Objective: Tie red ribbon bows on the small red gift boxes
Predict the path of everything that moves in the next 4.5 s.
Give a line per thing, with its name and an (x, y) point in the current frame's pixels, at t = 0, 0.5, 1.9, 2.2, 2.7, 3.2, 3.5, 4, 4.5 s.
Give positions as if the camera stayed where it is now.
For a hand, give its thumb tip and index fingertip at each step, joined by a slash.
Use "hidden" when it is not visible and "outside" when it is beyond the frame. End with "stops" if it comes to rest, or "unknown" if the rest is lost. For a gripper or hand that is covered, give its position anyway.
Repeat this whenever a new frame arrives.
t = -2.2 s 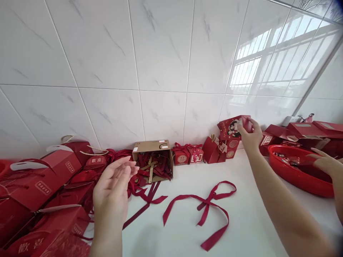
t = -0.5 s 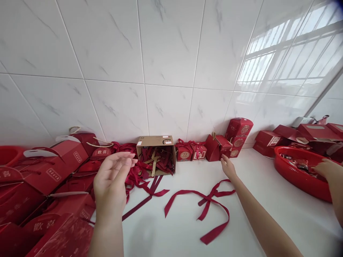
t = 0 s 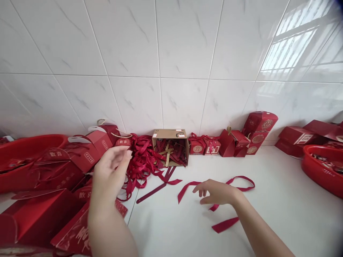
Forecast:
red floral gift box with gold characters: (88, 228) hidden (202, 187) (172, 175) (100, 178) (101, 176) (112, 174) (129, 174) (127, 175)
right hand: (204, 202)/(194, 193) (190, 210)/(180, 204) (210, 175)/(206, 168) (210, 167)/(199, 164) (173, 156)/(173, 153) (170, 146)/(173, 144) (174, 153)/(174, 147) (176, 162)/(177, 158) (170, 163)/(172, 159)

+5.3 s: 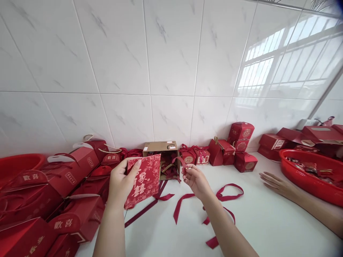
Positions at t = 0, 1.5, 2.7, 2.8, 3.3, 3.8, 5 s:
red floral gift box with gold characters: (143, 179) (190, 183) (186, 178) (187, 178) (186, 183) (191, 185) (194, 210)
short red handle strap: (181, 161) (195, 164) (206, 170) (207, 170) (243, 169) (214, 164) (184, 187)
left hand: (141, 161)/(140, 160) (187, 178)/(190, 172) (188, 188)/(192, 192) (186, 185)/(191, 189) (181, 177)/(173, 160) (183, 174)/(184, 173) (178, 181)/(181, 171)
right hand: (183, 169)/(183, 169) (200, 177)/(196, 166) (192, 195)/(190, 194) (192, 192)/(189, 191) (209, 175)/(210, 173) (198, 178)/(197, 177) (194, 200)/(201, 200)

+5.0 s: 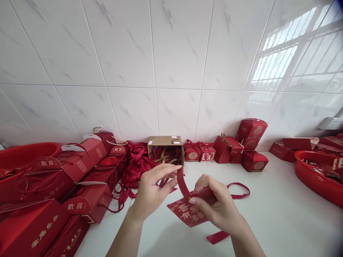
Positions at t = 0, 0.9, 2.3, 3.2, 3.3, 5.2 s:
red floral gift box with gold characters: (192, 207) (193, 198) (200, 200) (166, 184) (163, 181) (242, 166)
short red handle strap: (182, 183) (184, 192) (199, 206) (142, 156) (133, 152) hidden
left hand: (177, 177)/(180, 167) (186, 190)/(188, 188) (184, 198)/(197, 192) (147, 170)/(135, 162) (142, 166)/(128, 162) unknown
right hand: (192, 197)/(199, 198) (196, 194)/(198, 199) (200, 202)/(205, 198) (182, 207)/(185, 168) (182, 207)/(184, 166) (244, 185)/(245, 182)

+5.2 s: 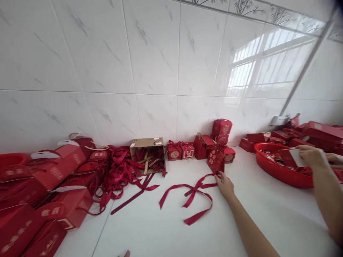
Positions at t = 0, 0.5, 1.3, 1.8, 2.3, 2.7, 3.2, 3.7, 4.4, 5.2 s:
small red gift box with rounded flaps: (16, 227) outside (150, 221) (155, 212) (157, 215) (164, 217) (164, 215) (165, 212) (165, 205) (165, 205)
red satin ribbon: (199, 185) (199, 185) (199, 185) (194, 177) (164, 179) (176, 177) (180, 178) (193, 173) (188, 172) (169, 182)

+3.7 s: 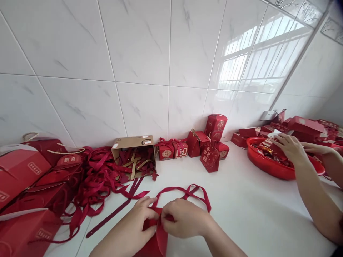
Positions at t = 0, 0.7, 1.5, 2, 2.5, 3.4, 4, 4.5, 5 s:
small red gift box with rounded flaps: (154, 237) (154, 236) (157, 228) (157, 236) (161, 238) (163, 231) (162, 220) stops
red satin ribbon: (190, 191) (187, 196) (165, 205) (152, 211) (150, 219) (145, 224) (157, 209) stops
left hand: (151, 227)/(157, 226) (154, 200)/(156, 204) (145, 214)/(148, 198) (146, 214)/(152, 201) unknown
right hand: (167, 224)/(168, 231) (156, 220)/(155, 221) unknown

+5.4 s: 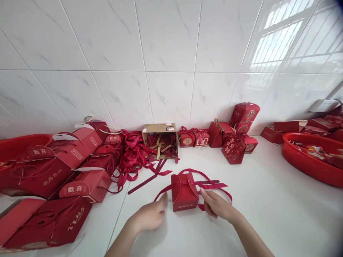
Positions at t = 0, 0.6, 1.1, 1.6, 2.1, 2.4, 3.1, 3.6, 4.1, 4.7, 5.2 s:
red satin ribbon: (184, 183) (184, 182) (188, 181) (193, 178) (192, 175) (184, 157) (176, 171) (182, 169) (182, 166) (181, 185) (181, 185)
left hand: (167, 212)/(171, 202) (159, 186)/(156, 188) (150, 166)/(148, 172) (171, 151)/(170, 148) (172, 146)/(173, 147) (181, 153)/(174, 138) (176, 160)/(176, 155) (177, 162)/(180, 152) (163, 169)/(166, 160) (153, 183)/(155, 182) (175, 186)/(169, 185)
right hand: (199, 188)/(204, 208) (217, 175)/(215, 176) (225, 164)/(221, 162) (203, 147)/(203, 148) (199, 146)/(199, 151) (187, 157)/(182, 158) (191, 170)/(181, 171) (194, 168)/(183, 167) (209, 162)/(202, 164) (217, 179)/(215, 176) (189, 180)/(199, 190)

